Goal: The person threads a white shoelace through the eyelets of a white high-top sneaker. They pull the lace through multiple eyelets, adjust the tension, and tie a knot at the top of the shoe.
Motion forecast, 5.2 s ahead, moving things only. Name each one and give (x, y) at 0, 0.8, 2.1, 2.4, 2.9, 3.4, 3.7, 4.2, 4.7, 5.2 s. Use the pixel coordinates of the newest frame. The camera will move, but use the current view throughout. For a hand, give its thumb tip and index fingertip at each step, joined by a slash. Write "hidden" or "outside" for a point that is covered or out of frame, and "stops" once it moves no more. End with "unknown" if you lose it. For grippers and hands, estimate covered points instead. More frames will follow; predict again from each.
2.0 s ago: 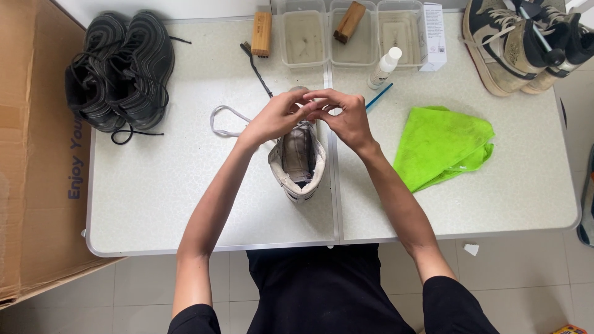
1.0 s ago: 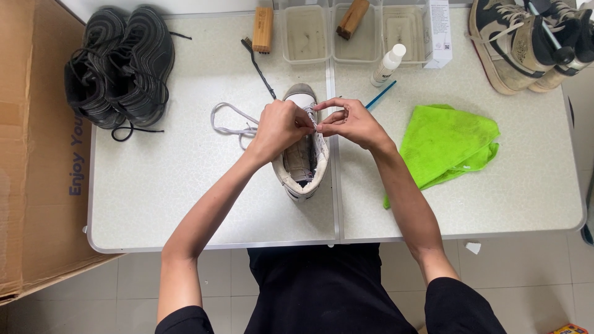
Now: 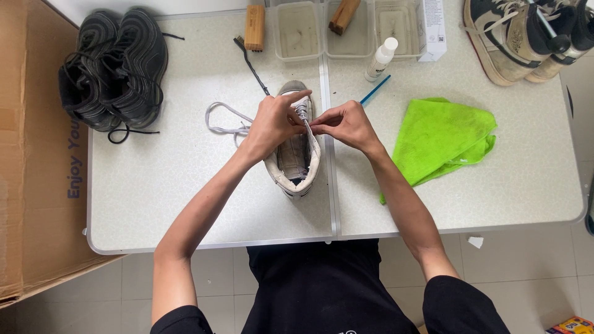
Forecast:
white shoelace: (241, 124) (240, 122) (242, 122) (241, 123) (242, 123) (240, 122) (268, 118) (243, 124) (235, 128) (246, 112)
left hand: (303, 132)/(315, 93) (303, 133)/(317, 94) (303, 139)/(314, 107) (304, 141)/(316, 105) (305, 135)/(317, 92) (299, 130)/(306, 113) (284, 89)/(286, 82) (227, 70)/(227, 68) (205, 78)/(203, 87) (193, 79)/(192, 87)
right hand: (310, 131)/(309, 124) (310, 124)/(307, 116) (314, 120)/(303, 128) (310, 123)/(303, 127) (311, 125)/(307, 122) (310, 122)/(307, 123) (307, 116)/(303, 118) (293, 128)/(296, 127) (263, 123)/(267, 121) (253, 66)/(249, 66)

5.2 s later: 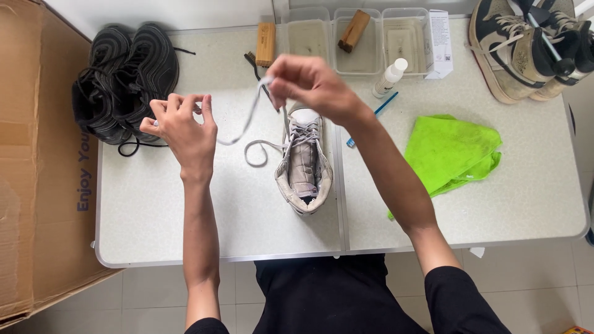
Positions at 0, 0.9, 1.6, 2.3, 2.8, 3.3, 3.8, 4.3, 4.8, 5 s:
white shoelace: (260, 130) (279, 148) (259, 148) (253, 146) (285, 137) (288, 140) stops
left hand: (206, 96)/(206, 103) (242, 67)/(237, 47) (319, 139)/(321, 134) (310, 137)/(311, 135) (315, 135)/(318, 117) (312, 136)/(318, 130) (323, 135)/(326, 131) (322, 140)/(323, 134) (317, 137)/(319, 133) (314, 138)/(312, 137)
right hand: (272, 89)/(268, 89) (314, 129)/(310, 112) (320, 150)/(320, 127) (316, 148)/(318, 123) (320, 130)/(316, 132) (316, 121)/(327, 142) (320, 122)/(330, 146) (325, 132)/(324, 134) (317, 127)/(320, 132) (313, 131)/(315, 133)

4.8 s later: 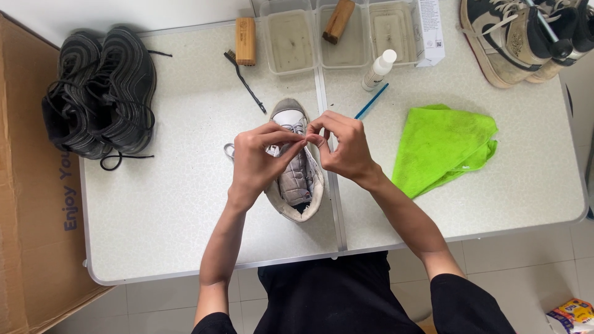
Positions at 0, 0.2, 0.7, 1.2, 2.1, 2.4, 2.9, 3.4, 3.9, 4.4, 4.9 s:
white shoelace: (276, 147) (278, 147) (239, 153) stops
left hand: (303, 143)/(304, 139) (301, 143)/(299, 141) (300, 151)/(301, 147) (301, 155)/(307, 148) (307, 151)/(306, 134) (301, 153)/(310, 134) (302, 153)/(311, 129) (301, 150)/(307, 140) (304, 152)/(309, 141) stops
right hand: (303, 131)/(307, 137) (300, 135)/(302, 137) (308, 150)/(307, 149) (311, 149)/(308, 145) (306, 147)/(309, 145) (310, 150)/(310, 147) stops

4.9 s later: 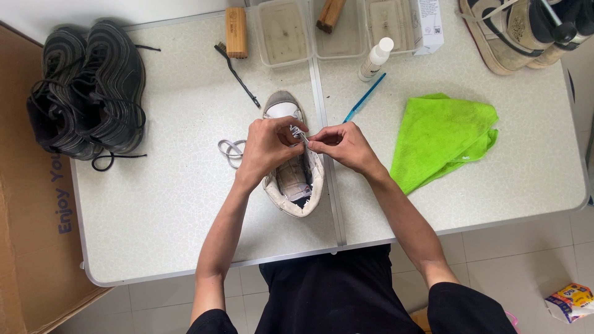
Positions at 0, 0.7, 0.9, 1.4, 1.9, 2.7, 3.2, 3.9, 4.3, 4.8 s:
white shoelace: (234, 149) (232, 149) (233, 149) (232, 150) (232, 148) (231, 147) (231, 149) (232, 148) (229, 147) (263, 143)
left hand: (304, 148)/(307, 131) (300, 147)/(308, 126) (301, 146)/(309, 126) (300, 147)/(307, 125) (299, 144)/(313, 122) (300, 146)/(307, 117) (301, 146)/(305, 109) (297, 148)/(303, 118) (293, 148)/(299, 112) (293, 147)/(294, 110)
right hand: (305, 146)/(306, 141) (306, 145)/(306, 141) (307, 141)/(308, 143) (309, 143)/(306, 139) (306, 141)/(305, 133) (308, 136)/(303, 139) (307, 138)/(306, 134) (305, 135)/(303, 133) (304, 145)/(300, 127) (295, 133)/(294, 138)

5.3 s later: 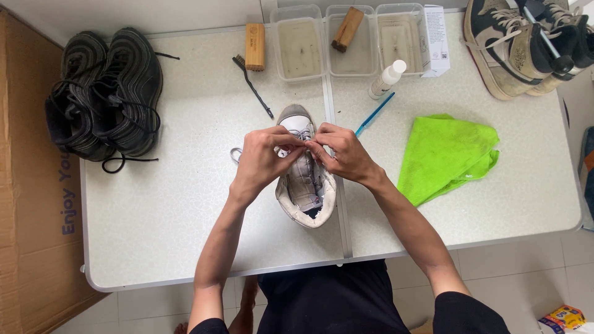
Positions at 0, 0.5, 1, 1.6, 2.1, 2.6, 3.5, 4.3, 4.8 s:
white shoelace: (282, 151) (284, 148) (244, 158) (245, 158) (246, 158) (246, 157) (248, 152) (261, 149) (253, 160)
left hand: (304, 149)/(307, 145) (309, 150)/(311, 145) (312, 156)/(309, 152) (312, 158)/(313, 153) (311, 157)/(316, 150) (311, 161)/(313, 150) (307, 161)/(310, 154) (164, 122)/(171, 116) (238, 135)/(238, 126)
right hand: (308, 141)/(317, 158) (309, 141)/(315, 159) (317, 157)/(320, 159) (323, 155)/(319, 160) (322, 151)/(317, 159) (320, 153)/(318, 152) (319, 153)/(312, 156) (321, 152)/(313, 156) (280, 153)/(283, 154)

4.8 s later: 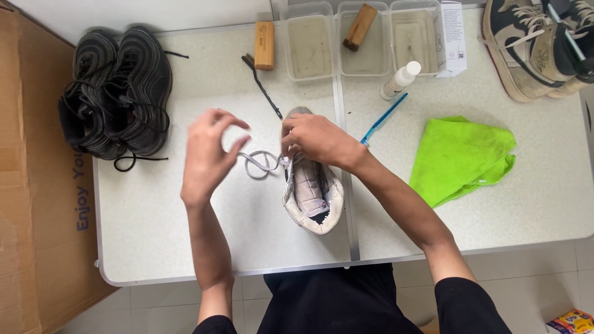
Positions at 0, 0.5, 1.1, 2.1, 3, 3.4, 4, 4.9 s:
white shoelace: (261, 162) (266, 163) (260, 169) (246, 169) (247, 168) (250, 167) (308, 163) (312, 156)
left hand: (246, 137)/(246, 128) (282, 171)/(275, 167) (238, 165)/(229, 163) (313, 159)/(313, 155) (316, 167)/(317, 163) (320, 166)/(324, 160) (294, 174)/(291, 118) (296, 187)/(292, 180)
right hand: (287, 154)/(290, 155) (319, 150)/(311, 155) (323, 153)/(315, 154) (327, 167)/(325, 164) (327, 163)/(323, 160) (329, 164)/(328, 158) (404, 123)/(402, 125) (350, 142)/(349, 139)

